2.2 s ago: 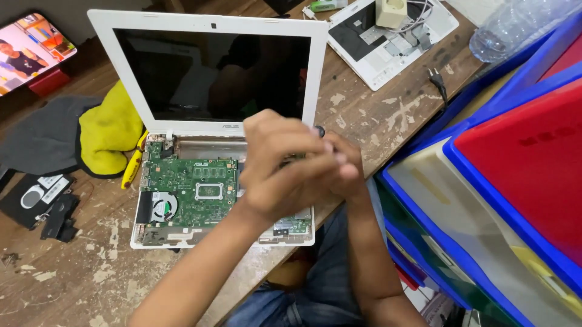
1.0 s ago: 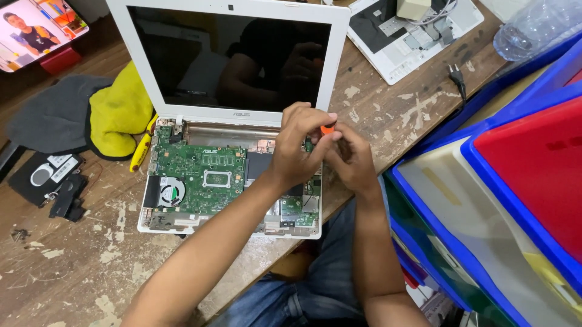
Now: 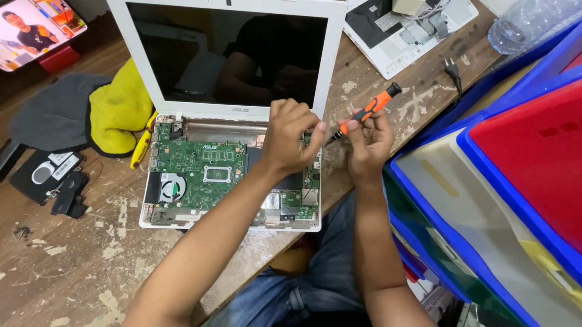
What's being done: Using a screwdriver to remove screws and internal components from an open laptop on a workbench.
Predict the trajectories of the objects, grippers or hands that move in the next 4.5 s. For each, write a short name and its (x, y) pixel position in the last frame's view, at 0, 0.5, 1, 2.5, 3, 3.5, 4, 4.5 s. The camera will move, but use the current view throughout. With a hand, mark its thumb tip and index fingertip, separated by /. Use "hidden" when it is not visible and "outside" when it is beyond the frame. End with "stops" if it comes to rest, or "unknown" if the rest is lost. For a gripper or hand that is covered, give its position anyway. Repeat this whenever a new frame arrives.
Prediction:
orange and black precision screwdriver: (364, 114) (381, 113) (378, 112) (354, 131) (336, 140) (328, 148) stops
left hand: (322, 122)/(317, 133) (343, 142)/(333, 148) (349, 143)/(338, 143) (313, 118)/(320, 139) (313, 127)/(316, 139) (310, 137)/(319, 142) (309, 140)/(320, 145) (310, 144)/(322, 139)
right hand: (349, 121)/(354, 112) (376, 117)/(374, 109) (369, 121)/(368, 112) (341, 143)/(343, 126) (322, 156)/(326, 138) (312, 164)/(319, 145) (311, 165)/(318, 150) (306, 165)/(319, 154)

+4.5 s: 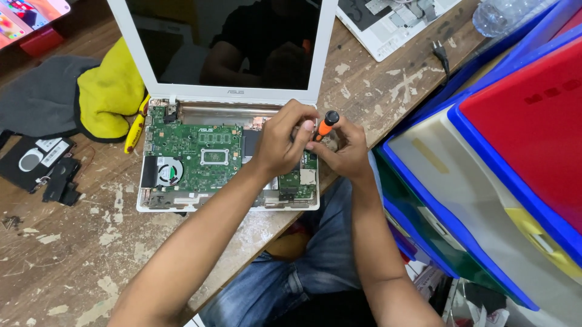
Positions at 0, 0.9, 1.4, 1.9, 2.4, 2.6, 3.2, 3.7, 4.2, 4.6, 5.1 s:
orange and black precision screwdriver: (324, 129) (320, 133) (321, 136) (325, 136) (322, 136) (320, 137) (326, 142) (323, 132) (314, 126) (313, 128) (316, 123)
left hand: (310, 119)/(320, 116) (335, 137)/(332, 121) (339, 150)/(337, 124) (334, 152)/(338, 123) (334, 155)/(336, 122) (333, 153)/(333, 122) (315, 141)/(334, 130) (325, 136)/(330, 119) (322, 129)/(322, 114) (320, 131)/(322, 112) (324, 128)/(327, 99)
right hand: (305, 144)/(317, 133) (312, 139)/(319, 147) (320, 146)/(322, 144) (318, 147)/(321, 137) (316, 144)/(316, 132) (320, 147)/(315, 140) (308, 146)/(311, 137) (316, 140)/(313, 135) (304, 143)/(306, 133) (307, 138)/(311, 138) (309, 135)/(310, 137)

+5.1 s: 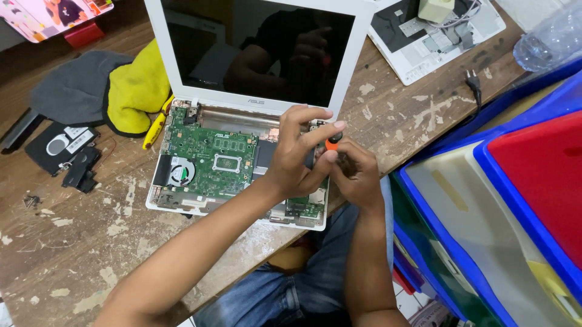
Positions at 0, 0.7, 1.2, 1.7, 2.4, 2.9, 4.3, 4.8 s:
left hand: (338, 154)/(345, 125) (357, 258)/(349, 269) (347, 206)/(340, 211) (331, 156)/(346, 130) (331, 171)/(339, 140) (329, 177)/(346, 142) (342, 160)/(341, 148) (329, 162)/(342, 148)
right hand: (323, 156)/(324, 157) (317, 161)/(325, 153) (317, 161)/(327, 156) (327, 164)/(329, 158) (320, 164)/(325, 157) (323, 165)/(324, 153) (419, 247)/(429, 257) unknown

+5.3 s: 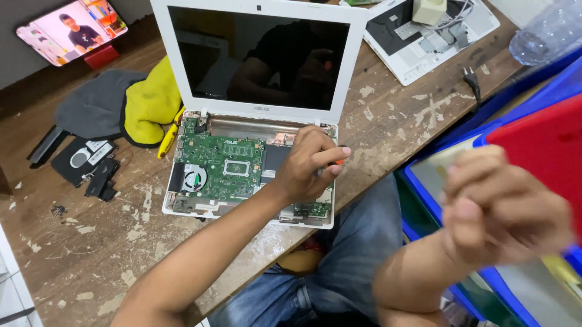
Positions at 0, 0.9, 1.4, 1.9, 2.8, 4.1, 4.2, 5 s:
left hand: (338, 168)/(348, 155) (331, 173)/(347, 144) (334, 176)/(349, 146) (336, 177)/(351, 146) (336, 178)/(354, 145) (341, 164)/(347, 143) stops
right hand: (482, 210)/(498, 231) (333, 161)/(331, 156) (331, 163)/(331, 160) (330, 167)/(333, 153) (338, 162)/(335, 153) (333, 164)/(332, 158) (333, 162)/(328, 156) (326, 162)/(327, 158)

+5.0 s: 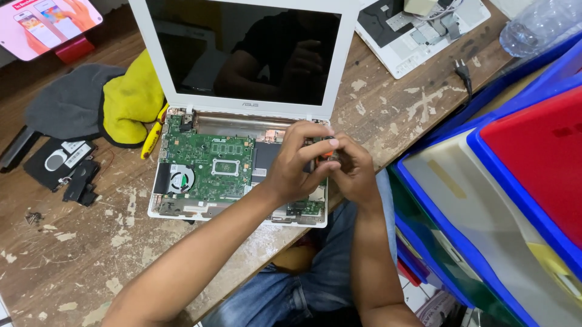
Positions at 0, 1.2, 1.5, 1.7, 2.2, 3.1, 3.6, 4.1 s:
left hand: (337, 162)/(339, 141) (330, 169)/(335, 145) (325, 171)/(338, 144) (326, 171)/(339, 143) (326, 169)/(338, 141) stops

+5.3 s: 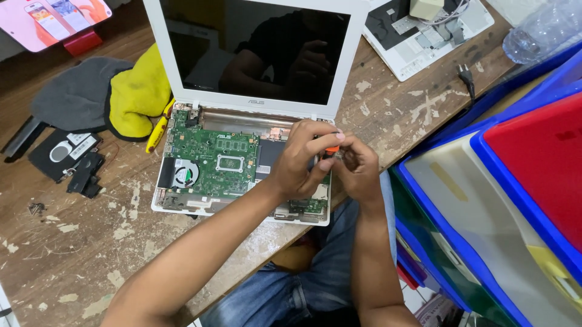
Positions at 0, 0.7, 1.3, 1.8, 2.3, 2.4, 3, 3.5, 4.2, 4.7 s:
orange and black precision screwdriver: (331, 149) (330, 148) (331, 149) (367, 152) (387, 144) (383, 144) (377, 144) stops
left hand: (327, 164)/(341, 135) (327, 164)/(341, 133) (328, 166)/(343, 132) (336, 166)/(327, 165) (342, 169)/(333, 169) (344, 168)/(335, 167) (347, 173)/(339, 166) stops
right hand: (326, 158)/(327, 150) (327, 155)/(323, 152) (323, 158)/(327, 149) (345, 165)/(350, 150) (375, 151)/(382, 139) (371, 151)/(377, 139) (359, 153)/(369, 141) stops

